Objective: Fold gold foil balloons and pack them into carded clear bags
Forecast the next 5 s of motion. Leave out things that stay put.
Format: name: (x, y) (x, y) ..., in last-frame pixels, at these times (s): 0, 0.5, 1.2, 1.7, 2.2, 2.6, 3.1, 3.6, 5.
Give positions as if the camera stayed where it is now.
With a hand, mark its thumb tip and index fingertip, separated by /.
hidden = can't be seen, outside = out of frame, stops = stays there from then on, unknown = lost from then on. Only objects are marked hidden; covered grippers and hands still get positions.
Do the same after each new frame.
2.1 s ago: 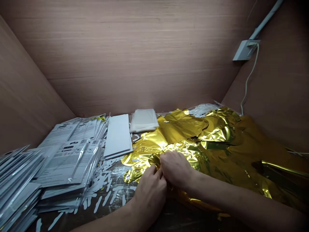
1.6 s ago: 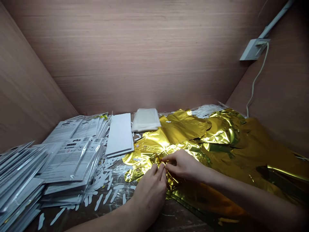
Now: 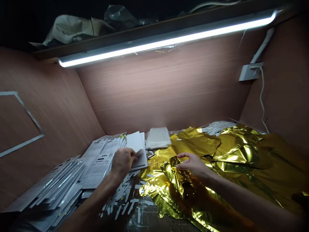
folded gold foil balloon: (178, 175) (189, 178) (182, 191) (184, 194) (183, 165) (190, 196) stops
white printed folding card: (136, 146) (142, 154) (172, 170) (180, 175) (181, 178) (176, 166) (179, 167) stops
left hand: (136, 157)/(136, 159) (147, 176)/(149, 181) (187, 230)/(171, 217) (177, 219)/(174, 184) (190, 216)/(189, 199) (175, 188)/(178, 183) (185, 204)/(184, 179) (181, 197)/(184, 174) (198, 216)/(190, 184)
right hand: (177, 167)/(177, 157) (185, 165)/(187, 157) (182, 178)/(187, 170) (185, 182)/(188, 182) (183, 159)/(190, 158) (192, 183)/(198, 186) (193, 183)/(188, 181) (189, 181)/(181, 179) unknown

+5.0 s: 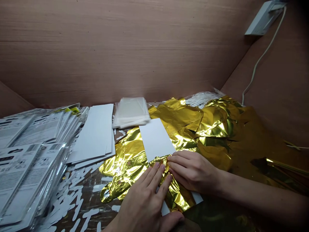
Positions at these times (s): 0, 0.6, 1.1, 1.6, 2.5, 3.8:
folded gold foil balloon: (174, 189) (176, 184) (177, 187) (185, 209) hidden hidden
white printed folding card: (161, 155) (164, 154) (171, 152) (181, 178) (178, 191) (134, 119)
left hand: (183, 215)/(173, 173) (181, 210)/(173, 176) (179, 213)/(176, 176) (182, 215)/(190, 194) (162, 165)/(161, 147) (99, 110)/(108, 111)

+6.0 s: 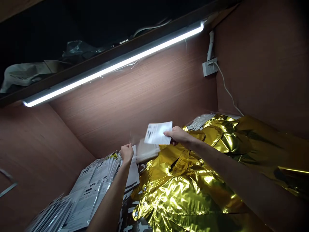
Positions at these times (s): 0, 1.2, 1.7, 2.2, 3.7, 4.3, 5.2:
white printed folding card: (158, 133) (155, 151) (150, 140) (147, 141) (147, 137) stops
clear plastic bag: (139, 143) (131, 148) (123, 142) (115, 141) (112, 137) (116, 135) (118, 135)
left hand: (131, 142)/(129, 141) (131, 146)/(130, 145) (130, 146)/(132, 143) (132, 149)/(129, 142) (133, 153)/(128, 140) (130, 150)/(125, 143) (134, 154)/(128, 144)
right hand: (163, 135)/(166, 139) (158, 148)/(169, 153) (154, 137)/(164, 145) (151, 140)/(160, 144) (149, 139)/(156, 143) (147, 143)/(153, 148) (149, 144)/(154, 149)

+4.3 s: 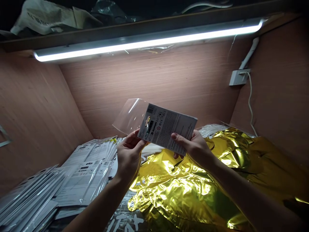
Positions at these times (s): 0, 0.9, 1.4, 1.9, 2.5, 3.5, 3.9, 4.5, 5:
white printed folding card: (168, 129) (167, 130) (164, 134) (154, 132) (149, 134) (148, 135) stops
clear plastic bag: (131, 118) (133, 118) (134, 125) (133, 125) (143, 131) (148, 135) stops
left hand: (147, 138)/(141, 129) (152, 143)/(145, 131) (147, 135)/(149, 134) (141, 133)/(141, 134) (142, 133)/(139, 131) (146, 137)/(142, 129) (148, 137)/(143, 131) (148, 138)/(143, 131) (148, 139)/(144, 133)
right hand: (170, 135)/(172, 142) (171, 136)/(173, 144) (167, 141)/(170, 151) (172, 137)/(173, 145) (167, 139)/(168, 139) (168, 141)/(169, 150) (167, 141)/(170, 150) (167, 143)/(170, 151) (165, 144)/(170, 155)

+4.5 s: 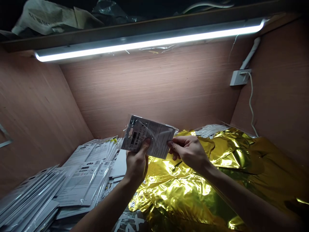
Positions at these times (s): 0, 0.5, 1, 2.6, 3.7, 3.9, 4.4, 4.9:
white printed folding card: (149, 137) (148, 136) (148, 136) (141, 135) (141, 134) (187, 177) (198, 190) (151, 148)
clear plastic bag: (150, 137) (148, 136) (150, 136) (143, 135) (143, 135) (188, 179) (199, 191) (153, 148)
thin white straw: hidden hidden hidden hidden (202, 128) (212, 103) (268, 51) (182, 121)
left hand: (149, 138)/(144, 132) (149, 140)/(145, 133) (148, 138)/(142, 131) (145, 137)/(143, 135) (144, 136)/(142, 133) (184, 171)/(183, 169) (199, 187)/(195, 181) (152, 146)/(151, 144)
right hand: (168, 143)/(170, 151) (166, 144)/(171, 155) (180, 128)/(183, 137) (194, 115)/(193, 121) (200, 126)/(200, 123) (213, 104)/(212, 103) (238, 69)/(244, 60) (192, 127)/(192, 128)

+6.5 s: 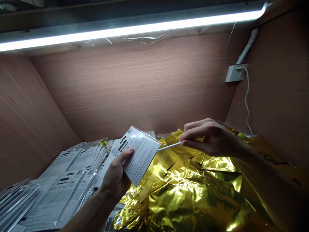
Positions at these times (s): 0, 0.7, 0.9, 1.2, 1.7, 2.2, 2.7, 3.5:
white printed folding card: (138, 155) (133, 154) (134, 154) (134, 154) (129, 149) (135, 153) (141, 158) (142, 180)
clear plastic bag: (139, 156) (135, 155) (136, 156) (135, 155) (131, 150) (137, 154) (143, 159) (142, 180)
thin white straw: (171, 146) (174, 146) (175, 148) (176, 147) (167, 138) (152, 136) (149, 137) hidden
left hand: (135, 150)/(135, 148) (134, 151)/(133, 142) (134, 150)/(132, 142) (133, 152)/(130, 141) (129, 148)/(123, 137) (135, 153)/(129, 143) (142, 155)/(137, 144) (143, 195)/(146, 192)
right hand: (182, 143)/(182, 146) (187, 145)/(188, 149) (188, 147)/(188, 149) (188, 142)/(190, 147) (179, 135)/(182, 140) (169, 143)/(167, 140) (169, 154)/(163, 148) (161, 187)/(162, 191)

